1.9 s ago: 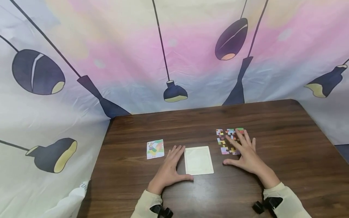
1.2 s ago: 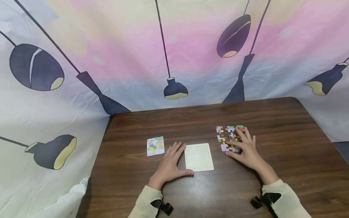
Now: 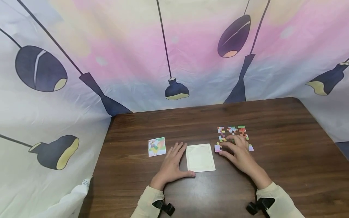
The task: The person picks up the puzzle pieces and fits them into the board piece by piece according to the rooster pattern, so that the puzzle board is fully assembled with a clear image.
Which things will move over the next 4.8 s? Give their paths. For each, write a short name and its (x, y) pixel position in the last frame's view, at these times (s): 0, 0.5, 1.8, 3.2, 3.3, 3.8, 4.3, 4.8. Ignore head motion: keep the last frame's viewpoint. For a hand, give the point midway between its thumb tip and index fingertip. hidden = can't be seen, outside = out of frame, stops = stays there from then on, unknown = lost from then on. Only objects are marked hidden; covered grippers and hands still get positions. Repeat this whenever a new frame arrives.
pink and lavender corner puzzle piece: (218, 148) (210, 151) (193, 164) stops
right hand: (216, 150) (207, 153) (190, 164) (192, 166) (191, 166) (193, 159) (217, 135) (222, 126)

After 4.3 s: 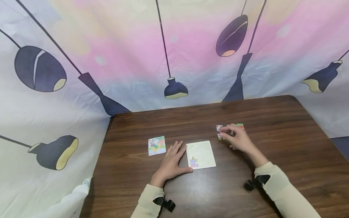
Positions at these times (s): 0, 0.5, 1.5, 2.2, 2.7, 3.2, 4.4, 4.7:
pale blue and purple corner puzzle piece: (219, 128) (219, 128) (219, 128) (219, 127) (220, 126) (220, 126) (198, 148) (196, 148)
right hand: (216, 133) (220, 124) (217, 128) (218, 128) (218, 127) (218, 127) (195, 150) (193, 151)

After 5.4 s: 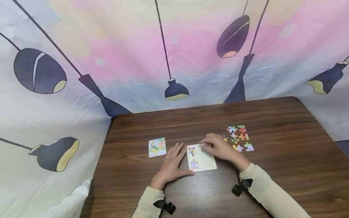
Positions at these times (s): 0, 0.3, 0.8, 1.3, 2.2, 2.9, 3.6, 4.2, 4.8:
green and red corner puzzle piece: (242, 128) (242, 128) (242, 128) (242, 126) (241, 127) (212, 142) (205, 149) stops
right hand: (197, 146) (224, 132) (242, 126) (241, 125) (238, 128) (209, 143) (199, 153) stops

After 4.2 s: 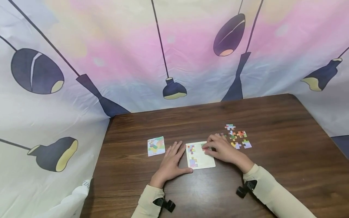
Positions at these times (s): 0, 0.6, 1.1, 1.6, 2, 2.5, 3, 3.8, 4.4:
lavender and green corner puzzle piece: (247, 144) (247, 144) (247, 144) (247, 144) (247, 144) (244, 144) (218, 154) (208, 160) (208, 161)
right hand: (199, 152) (199, 151) (218, 143) (244, 143) (244, 145) (241, 146) (215, 156) (199, 162) (211, 159)

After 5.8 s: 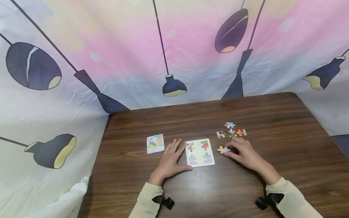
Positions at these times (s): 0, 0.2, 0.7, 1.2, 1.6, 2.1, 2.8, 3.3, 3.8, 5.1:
yellow and lavender edge puzzle piece: (224, 150) (217, 152) (200, 158) stops
orange and red edge puzzle piece: (241, 132) (241, 132) (241, 132) (241, 132) (241, 132) (241, 132) (241, 132) (241, 132) (233, 135) (206, 150)
right hand: (221, 151) (213, 154) (200, 160) (196, 162) (194, 162) (196, 159) (240, 134) (240, 134) (231, 139) (203, 152)

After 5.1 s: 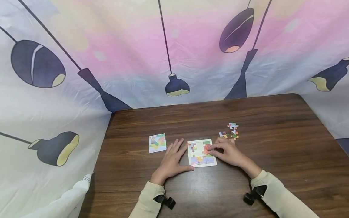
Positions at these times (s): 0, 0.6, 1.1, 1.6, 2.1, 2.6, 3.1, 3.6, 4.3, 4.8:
light blue edge puzzle piece: (233, 125) (233, 125) (233, 125) (233, 125) (231, 125) (232, 125) (232, 125) (231, 126) (225, 127) (222, 130)
right hand: (205, 153) (204, 154) (210, 149) (235, 126) (233, 126) (209, 149) (216, 140) (232, 126) (227, 127) (223, 130)

